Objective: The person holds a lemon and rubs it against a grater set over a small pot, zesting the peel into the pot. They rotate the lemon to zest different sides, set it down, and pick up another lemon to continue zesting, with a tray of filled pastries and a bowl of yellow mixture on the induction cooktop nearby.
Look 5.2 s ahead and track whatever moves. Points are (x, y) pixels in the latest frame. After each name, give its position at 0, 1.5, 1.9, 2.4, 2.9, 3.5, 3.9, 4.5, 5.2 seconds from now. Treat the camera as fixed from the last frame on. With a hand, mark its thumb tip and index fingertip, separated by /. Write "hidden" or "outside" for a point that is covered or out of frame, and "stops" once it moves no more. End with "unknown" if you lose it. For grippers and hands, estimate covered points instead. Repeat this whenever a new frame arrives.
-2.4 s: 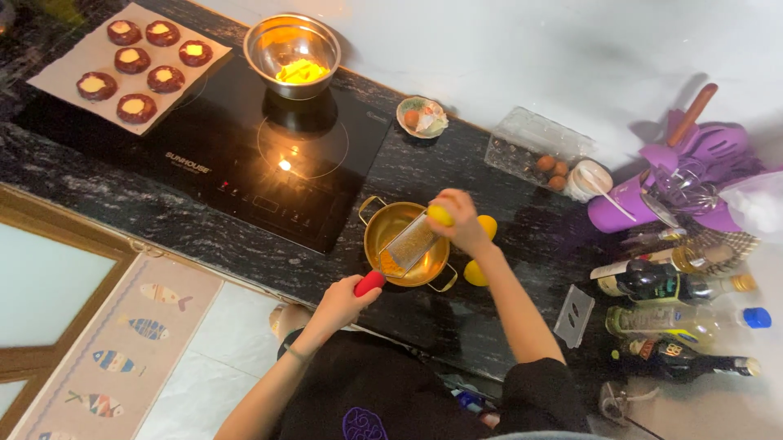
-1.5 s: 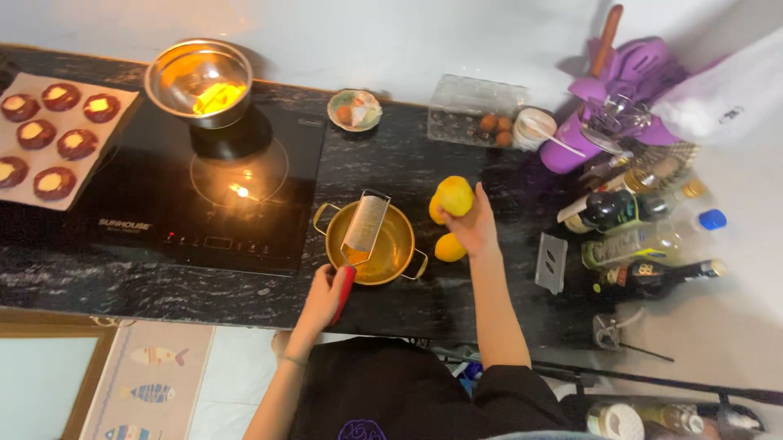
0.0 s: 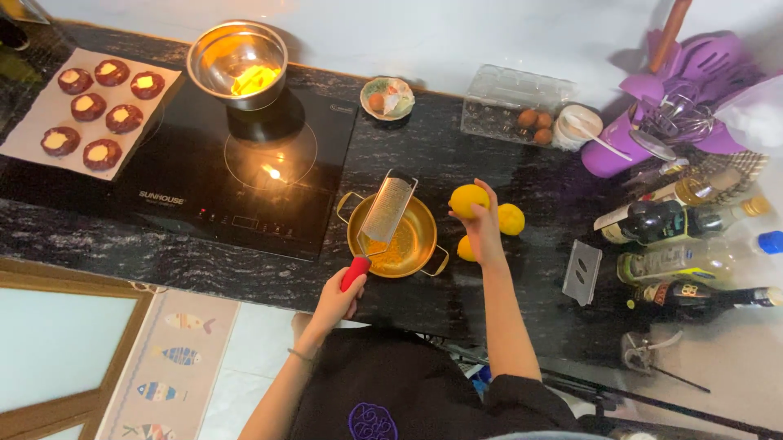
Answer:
yellow lemon: (469, 202) (429, 235) (424, 235) (436, 246) (432, 241) (433, 238) (434, 224) (388, 227) (386, 216)
metal grater with red handle: (378, 229) (369, 249) (367, 248) (373, 241) (380, 225) (382, 232) (379, 230) (369, 240) (360, 237)
left hand: (364, 276)/(361, 282) (350, 298)/(344, 290) (350, 297)/(343, 289) (359, 282)/(358, 290) (364, 270)/(368, 273) (369, 265)/(372, 274) (371, 264)/(369, 278) (372, 272)/(369, 278) (371, 273)/(366, 279)
right hand: (471, 205)/(475, 179) (416, 254)/(414, 207) (413, 257)/(409, 209) (450, 233)/(411, 223) (442, 236)/(427, 220) (457, 228)/(427, 214) (462, 206)/(426, 200) (375, 245)/(374, 219) (373, 229)/(374, 208)

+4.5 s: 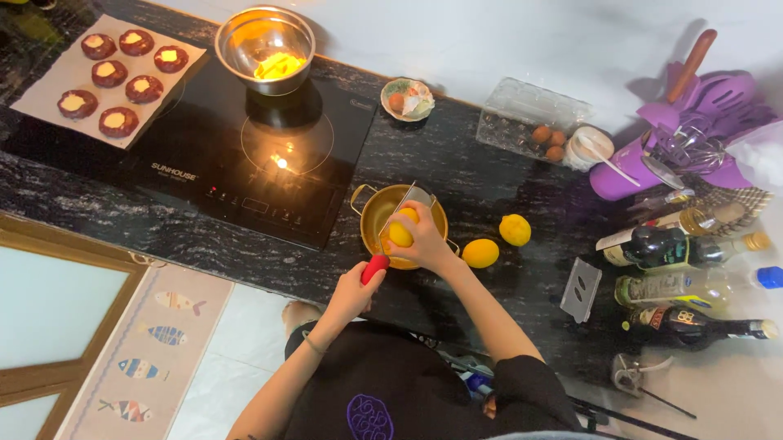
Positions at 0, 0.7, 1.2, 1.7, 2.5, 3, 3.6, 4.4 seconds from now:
yellow lemon: (404, 227) (403, 217) (452, 206) (467, 219) (486, 232) (473, 233) stops
metal grater with red handle: (391, 236) (385, 232) (395, 234) (396, 233) (395, 220) stops
left hand: (384, 270)/(380, 277) (383, 271)/(377, 276) (383, 275)/(380, 284) (370, 260)/(371, 244) (322, 270)/(313, 249) (356, 290)/(353, 265) (360, 235)/(361, 229) (339, 295)/(328, 263)
right hand: (390, 244)/(391, 218) (389, 228)/(391, 207) (462, 192)/(453, 185) (487, 201)/(457, 201) (509, 215)/(478, 212) (495, 215)/(464, 213) stops

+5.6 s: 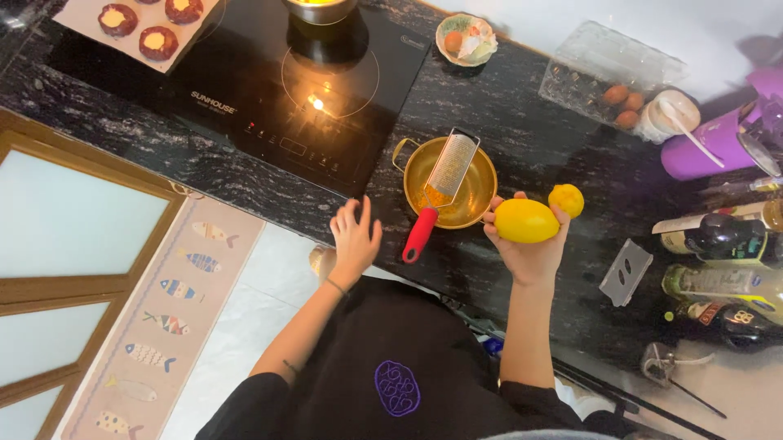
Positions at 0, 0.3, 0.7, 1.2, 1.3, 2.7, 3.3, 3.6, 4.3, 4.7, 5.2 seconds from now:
yellow lemon: (526, 221) (527, 223) (522, 224) (530, 223) (529, 222) (515, 217) (499, 203) (486, 185) (508, 167) (473, 195) (519, 181)
metal grater with red handle: (440, 188) (440, 188) (440, 188) (440, 188) (440, 188) (440, 188) (443, 195) (445, 198) (448, 223) (444, 205) (452, 223)
left hand: (378, 223)/(365, 198) (369, 201)/(357, 180) (397, 199)/(398, 187) (382, 188)/(380, 165) (382, 187)/(380, 164) (376, 211)/(371, 190) (425, 229)/(406, 235) (429, 231)/(428, 239) (426, 262)/(413, 262) (431, 246)/(425, 257) (430, 253)/(426, 265)
right hand: (557, 204)/(520, 198) (559, 206)/(523, 200) (555, 206)/(518, 200) (563, 207)/(525, 199) (563, 207)/(525, 200) (547, 202)/(509, 194) (536, 189)/(495, 180) (488, 185)/(488, 162) (483, 182)/(492, 159) (456, 209)/(463, 188) (527, 175)/(522, 161)

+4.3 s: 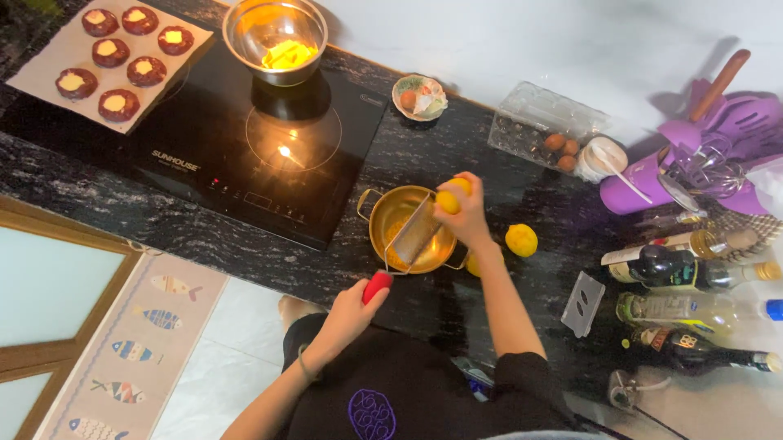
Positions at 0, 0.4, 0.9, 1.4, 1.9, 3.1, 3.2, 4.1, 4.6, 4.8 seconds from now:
yellow lemon: (453, 196) (425, 222) (463, 208) (474, 226) (484, 230) stops
metal grater with red handle: (403, 248) (398, 232) (408, 248) (421, 237) (426, 224) stops
left hand: (385, 286)/(374, 288) (389, 271)/(384, 282) (390, 279)/(387, 291) (401, 271)/(397, 282) (357, 242)/(349, 233) (394, 221)/(393, 216) (399, 219)/(390, 220) (355, 267)/(366, 246) (394, 207)/(391, 203) (409, 209)/(401, 207)
right hand: (433, 210)/(439, 189) (410, 236)/(415, 216) (469, 202)/(465, 190) (494, 218)/(480, 205) (507, 222)/(489, 210) (508, 225)/(490, 212) (506, 225)/(487, 211) (506, 230)/(487, 217) (508, 226)/(486, 214) (511, 220)/(486, 209)

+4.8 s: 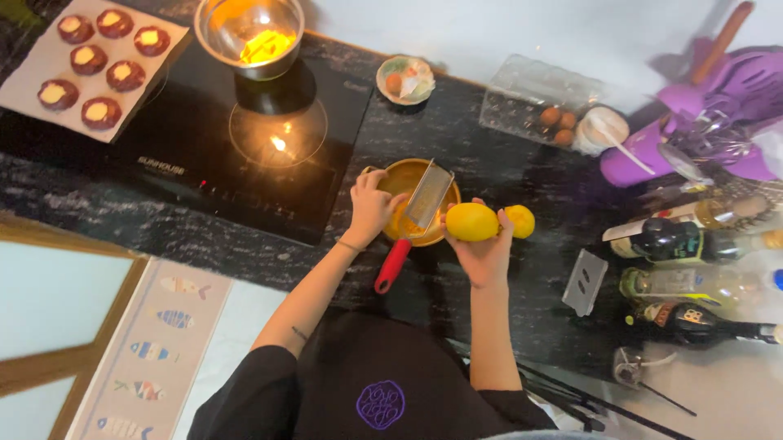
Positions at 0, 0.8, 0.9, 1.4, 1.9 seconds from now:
yellow lemon: (472, 222) (453, 205) (443, 200) (416, 201) (419, 211)
metal grater with red handle: (418, 218) (404, 221) (404, 216) (393, 220) (392, 220)
left hand: (401, 203)/(392, 202) (395, 254)/(394, 264) (391, 251)/(389, 262) (390, 258)/(385, 268) (387, 259)/(385, 266)
right hand: (503, 211)/(476, 201) (477, 201)/(458, 181) (436, 210)/(444, 183) (405, 226)/(403, 195) (409, 236)/(407, 206)

